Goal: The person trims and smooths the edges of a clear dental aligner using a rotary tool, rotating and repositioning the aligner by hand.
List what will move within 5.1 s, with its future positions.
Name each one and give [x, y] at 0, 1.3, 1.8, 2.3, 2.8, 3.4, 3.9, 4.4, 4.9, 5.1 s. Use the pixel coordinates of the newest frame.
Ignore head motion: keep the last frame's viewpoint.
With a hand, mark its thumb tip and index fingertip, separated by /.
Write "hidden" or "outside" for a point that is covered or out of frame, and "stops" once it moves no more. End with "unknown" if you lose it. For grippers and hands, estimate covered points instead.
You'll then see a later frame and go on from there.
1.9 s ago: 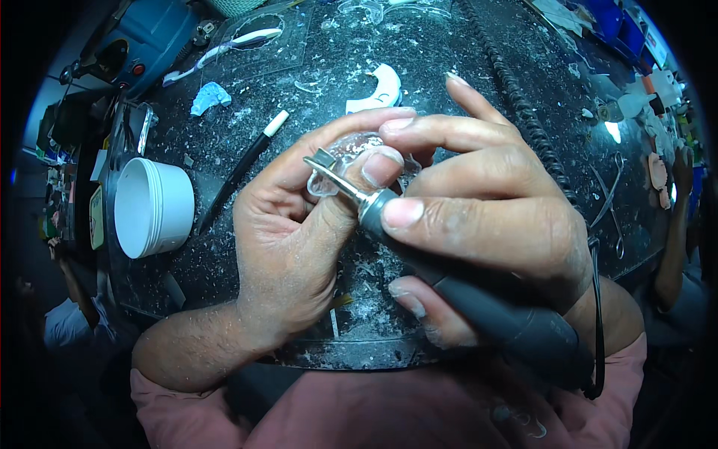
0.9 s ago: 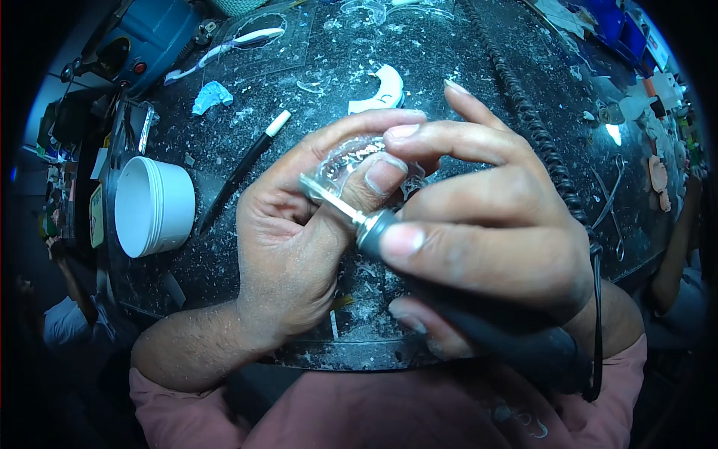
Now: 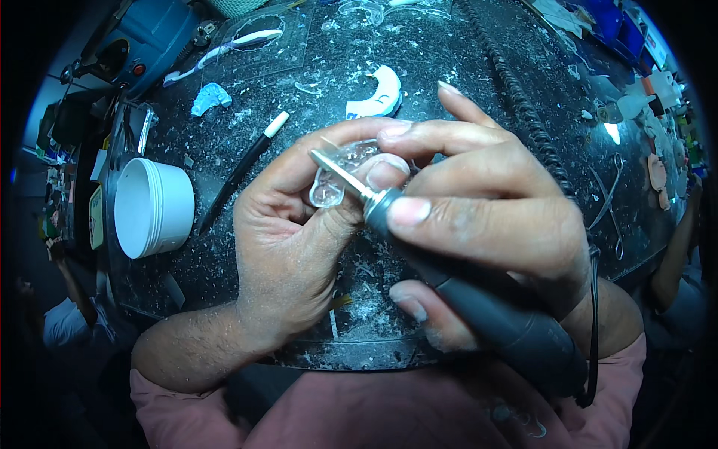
clear dental aligner: [346, 159] [326, 158] [336, 156] [341, 153] [341, 155] [497, 11] [478, 14] [465, 15] [430, 95] [411, 140]
gray rotary tool handpiece: [471, 286] [469, 271] [475, 286] [470, 285] [525, 215] [602, 110] [567, 106] [564, 104] [571, 177] [568, 201]
left hand: [392, 202]/[381, 125] [365, 172]/[358, 109] [379, 178]/[360, 109] [381, 177]/[369, 105] [377, 177]/[366, 101] [379, 19]/[376, 12] outside outside [389, 78]/[408, 99] [374, 153]/[389, 139]
right hand: [398, 288]/[394, 216] [395, 277]/[431, 176] [398, 301]/[397, 199] [401, 287]/[391, 214] [430, 318]/[455, 125] [535, 55]/[543, 24] [515, 44]/[526, 28] [504, 45]/[514, 27] [488, 100]/[500, 63] [471, 139]/[486, 97]

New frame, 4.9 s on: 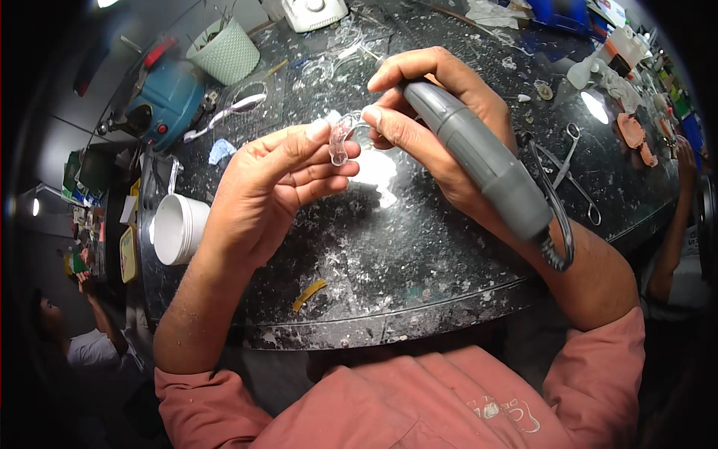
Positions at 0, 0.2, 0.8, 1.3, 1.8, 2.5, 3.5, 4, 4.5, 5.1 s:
clear dental aligner: [346, 127] [340, 158] [336, 185] [320, 172] stops
gray rotary tool handpiece: [473, 152] [463, 169] [410, 161] [388, 191] [383, 203] [390, 209] [393, 206] [385, 204] [393, 211] [404, 215]
left hand: [315, 124]/[342, 132] [319, 171]/[338, 162] [315, 194]/[342, 185] [292, 175]/[322, 155] [293, 176]/[321, 156] [292, 181]/[323, 156] [295, 181]/[321, 158] [300, 184]/[320, 160] [303, 191]/[315, 162] [305, 184]/[321, 161]
right hand: [385, 118]/[385, 89] [374, 147]/[374, 117] [356, 168]/[354, 125] [367, 207]/[354, 149] [355, 206]/[334, 154] [358, 219]/[339, 172] [359, 221]/[341, 170] [357, 214]/[339, 166] [363, 209]/[339, 178] [370, 225]/[349, 174]

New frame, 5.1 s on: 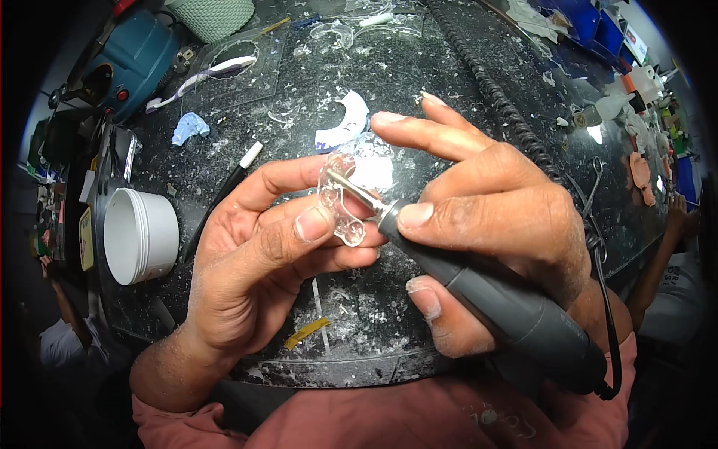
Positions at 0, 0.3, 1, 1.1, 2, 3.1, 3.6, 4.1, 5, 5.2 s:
clear dental aligner: [334, 183] [335, 182] [332, 186] [332, 183] [333, 182] [331, 189] [333, 194] [336, 202] [335, 205] [337, 200]
gray rotary tool handpiece: [485, 292] [487, 271] [476, 287] [475, 277] [493, 278] [464, 291] [477, 280] [475, 293] [475, 296] [509, 259]
left hand: [319, 210]/[332, 165] [322, 213]/[329, 167] [314, 224]/[315, 162] [313, 225]/[314, 159] [321, 233]/[315, 164] [330, 245]/[320, 156] [337, 245]/[323, 158] [348, 252]/[336, 160] [356, 272]/[331, 171] [359, 261]/[332, 156]
right hand: [418, 283]/[416, 222] [423, 251]/[420, 209] [409, 292]/[408, 222] [413, 285]/[415, 212] [429, 274]/[416, 239] [409, 278]/[419, 208] [412, 286]/[411, 218] [408, 302]/[399, 244] [405, 296]/[417, 232] [452, 311]/[472, 165]

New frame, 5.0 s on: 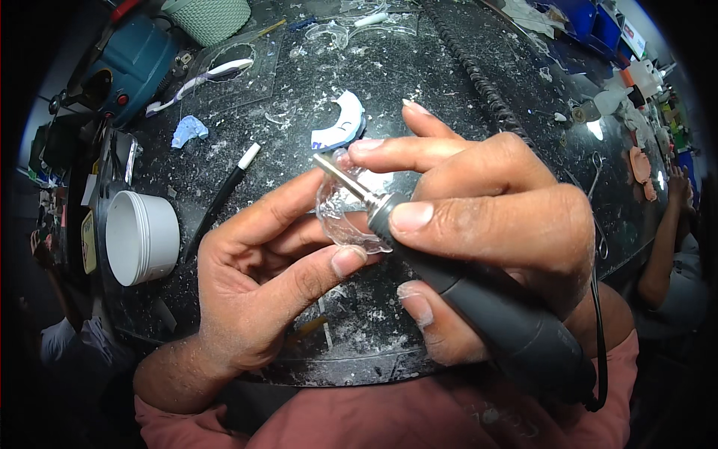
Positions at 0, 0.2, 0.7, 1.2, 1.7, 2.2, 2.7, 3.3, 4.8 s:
clear dental aligner: [334, 202] [336, 196] [318, 189] [319, 196] [315, 178] [328, 215] [324, 185] [333, 209] [310, 190]
gray rotary tool handpiece: [473, 292] [508, 254] [492, 10] outside outside [487, 294] [435, 302] [448, 271] [443, 298]
left hand: [355, 268]/[331, 168] [357, 257]/[332, 153] [310, 212]/[333, 150] [288, 173]/[347, 160] [276, 177]/[329, 122] [281, 220]/[331, 168] [318, 220]/[332, 153] [335, 250]/[340, 154] [300, 225]/[300, 178]
right hand: [404, 292]/[412, 226] [450, 308]/[469, 157] outside outside outside [410, 251]/[450, 160] [380, 290]/[391, 228] [381, 289]/[396, 179] [374, 285]/[390, 208]

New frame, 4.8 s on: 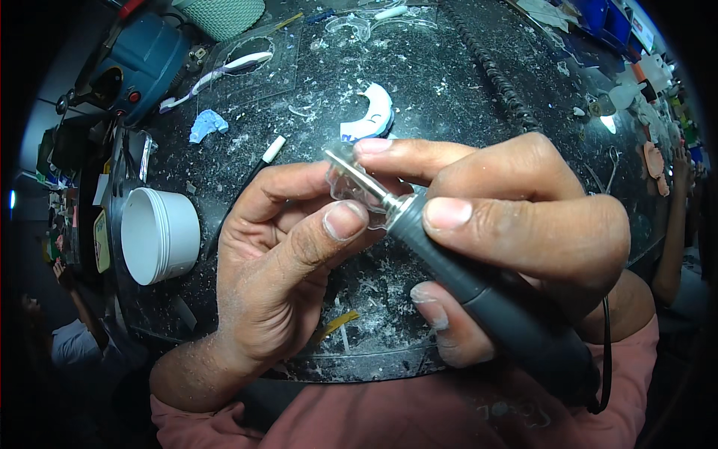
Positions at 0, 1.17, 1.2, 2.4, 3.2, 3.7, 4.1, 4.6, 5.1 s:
clear dental aligner: [348, 185] [361, 225] [365, 227] [359, 218] [363, 194] [369, 190] [366, 191] [362, 177] [358, 175]
gray rotary tool handpiece: [488, 292] outside outside [550, 216] [505, 270] [501, 290] [503, 287] [502, 294] [509, 287]
left hand: [339, 221]/[336, 173] [335, 183]/[368, 164] [339, 183]/[373, 164] [328, 182]/[356, 155] [334, 201]/[354, 144] [337, 216]/[356, 145] [341, 219]/[350, 139] [344, 221]/[341, 133] [336, 228]/[321, 133]
right hand: [416, 281]/[443, 205] outside outside [404, 162]/[382, 90] [424, 271]/[431, 205] [430, 277]/[434, 221] [432, 278]/[446, 225] [432, 289]/[428, 231] [442, 296]/[437, 243]

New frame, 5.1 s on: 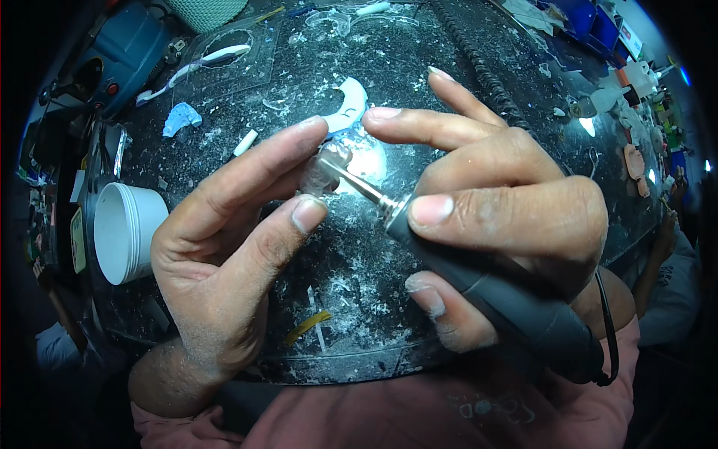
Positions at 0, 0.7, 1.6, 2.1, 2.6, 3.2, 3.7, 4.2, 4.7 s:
clear dental aligner: [328, 168] [343, 189] [340, 178] [333, 186] [335, 187] [322, 167] [333, 166] [338, 185] [336, 187]
gray rotary tool handpiece: [488, 286] [487, 277] [482, 289] [472, 282] [480, 279] [481, 271] [486, 291] [488, 272] [489, 276]
left hand: [305, 224]/[291, 125] [327, 226]/[317, 128] [320, 219]/[323, 135] [311, 214]/[328, 142] [309, 210]/[326, 140] [309, 218]/[297, 125] [319, 220]/[298, 128] [326, 229]/[311, 137] [333, 231]/[325, 131]
right hand: [417, 296]/[411, 240] [405, 280]/[428, 205] [409, 282]/[394, 209] [406, 278]/[389, 217] [408, 271]/[385, 207] [405, 298]/[385, 227] [418, 278]/[398, 212] [416, 267]/[399, 199] [413, 274]/[444, 180]

